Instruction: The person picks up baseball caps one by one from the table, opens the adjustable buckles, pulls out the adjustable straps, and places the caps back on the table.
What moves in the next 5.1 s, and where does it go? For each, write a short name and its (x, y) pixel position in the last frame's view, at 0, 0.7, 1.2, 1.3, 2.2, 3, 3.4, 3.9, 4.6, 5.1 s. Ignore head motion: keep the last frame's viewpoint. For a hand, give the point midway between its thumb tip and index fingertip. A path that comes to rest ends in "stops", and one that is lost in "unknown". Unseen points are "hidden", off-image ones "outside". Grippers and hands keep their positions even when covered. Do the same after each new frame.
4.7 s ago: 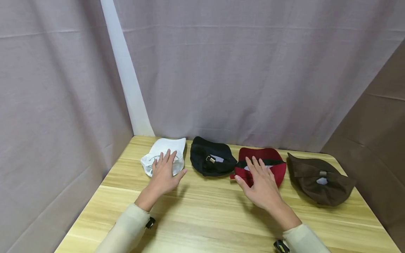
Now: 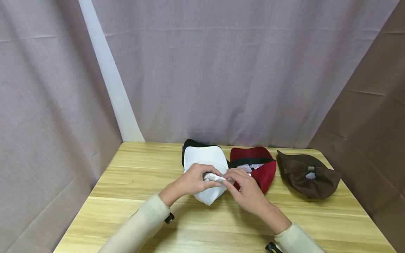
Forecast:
left hand: (228, 181) (218, 182) (218, 182) (219, 182) (221, 183) (221, 182) (219, 182) (219, 182) (220, 183) (219, 186)
right hand: (230, 181) (232, 180) (227, 182) (225, 183) (223, 185) (224, 183) (224, 182) (224, 183) (217, 181) (217, 184)

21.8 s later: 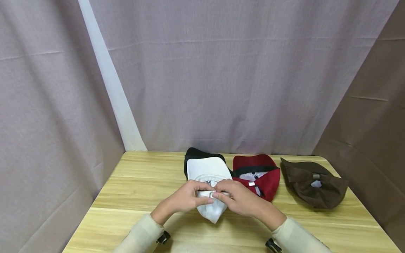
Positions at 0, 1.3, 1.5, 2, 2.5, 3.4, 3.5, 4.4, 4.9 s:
right hand: (220, 196) (219, 198) (219, 199) (221, 200) (222, 198) (221, 189) (222, 187) (223, 194) (223, 194)

